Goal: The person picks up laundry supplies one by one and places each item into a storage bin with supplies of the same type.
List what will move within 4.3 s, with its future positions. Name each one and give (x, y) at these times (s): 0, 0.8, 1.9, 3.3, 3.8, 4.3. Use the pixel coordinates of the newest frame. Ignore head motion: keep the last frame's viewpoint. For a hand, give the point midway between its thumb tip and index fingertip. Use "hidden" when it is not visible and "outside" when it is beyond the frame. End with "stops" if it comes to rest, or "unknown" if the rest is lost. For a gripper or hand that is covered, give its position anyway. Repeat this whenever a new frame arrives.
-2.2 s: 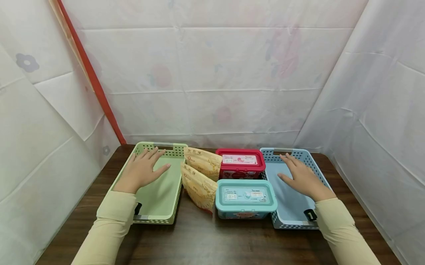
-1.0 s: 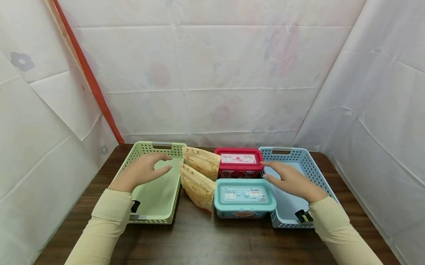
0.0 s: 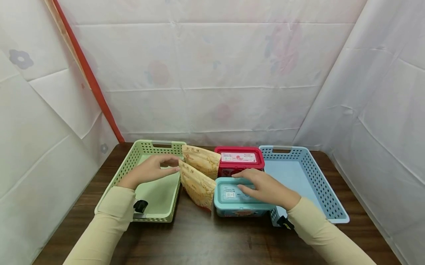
yellow laundry soap pouch: (198, 186) (198, 186) (198, 187) (198, 184) (198, 180) (197, 175)
left hand: (174, 165) (176, 172) (175, 174) (174, 171) (175, 167) (174, 162)
right hand: (230, 184) (208, 193) (207, 196) (208, 192) (209, 187) (209, 182)

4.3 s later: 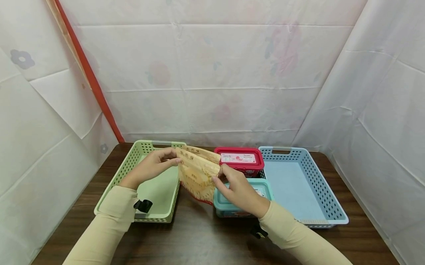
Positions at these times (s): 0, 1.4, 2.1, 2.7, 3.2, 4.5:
yellow laundry soap pouch: (197, 175) (195, 167) (191, 165) (185, 163) (176, 162) (157, 153)
left hand: (174, 162) (170, 152) (164, 152) (157, 152) (148, 151) (128, 144)
right hand: (209, 182) (208, 170) (207, 165) (202, 162) (193, 159) (172, 147)

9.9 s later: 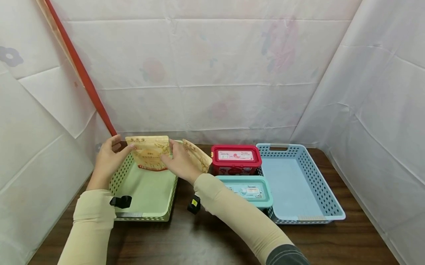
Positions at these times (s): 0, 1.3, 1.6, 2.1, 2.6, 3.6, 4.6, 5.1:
left hand: (118, 138) (126, 139) (131, 140) (146, 145) (155, 148) (172, 151) (178, 146) (178, 147)
right hand: (158, 145) (170, 149) (176, 151) (191, 153) (204, 156) (204, 165) (201, 173) (201, 174)

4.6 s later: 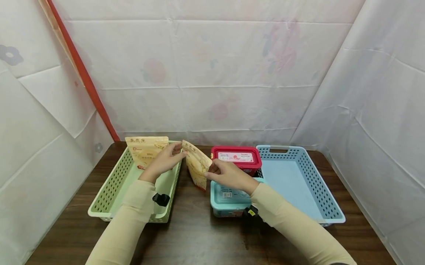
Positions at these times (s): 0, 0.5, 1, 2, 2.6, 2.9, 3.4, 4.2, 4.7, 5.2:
yellow laundry soap pouch: (197, 165) (197, 165) (198, 165) (198, 161) (198, 155) (198, 152) (199, 150) (197, 150) (195, 151) (187, 152)
left hand: (178, 147) (178, 147) (178, 148) (177, 145) (177, 138) (175, 135) (173, 136) (170, 139) (166, 140) (158, 140)
right hand: (200, 174) (201, 175) (202, 175) (203, 170) (206, 163) (207, 160) (210, 154) (210, 147) (210, 145) (204, 144)

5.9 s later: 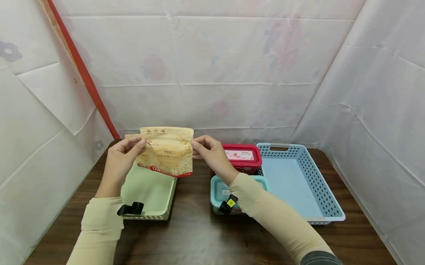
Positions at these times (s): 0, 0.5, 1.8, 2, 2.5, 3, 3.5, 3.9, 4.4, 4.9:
yellow laundry soap pouch: (168, 151) (155, 152) (143, 162) (143, 163) (144, 165) stops
left hand: (139, 140) (122, 141) (111, 154) (112, 155) (112, 157) (113, 159) (114, 159) (114, 160) (114, 159) (113, 156)
right hand: (185, 144) (170, 148) (155, 156) (155, 157) (156, 159) stops

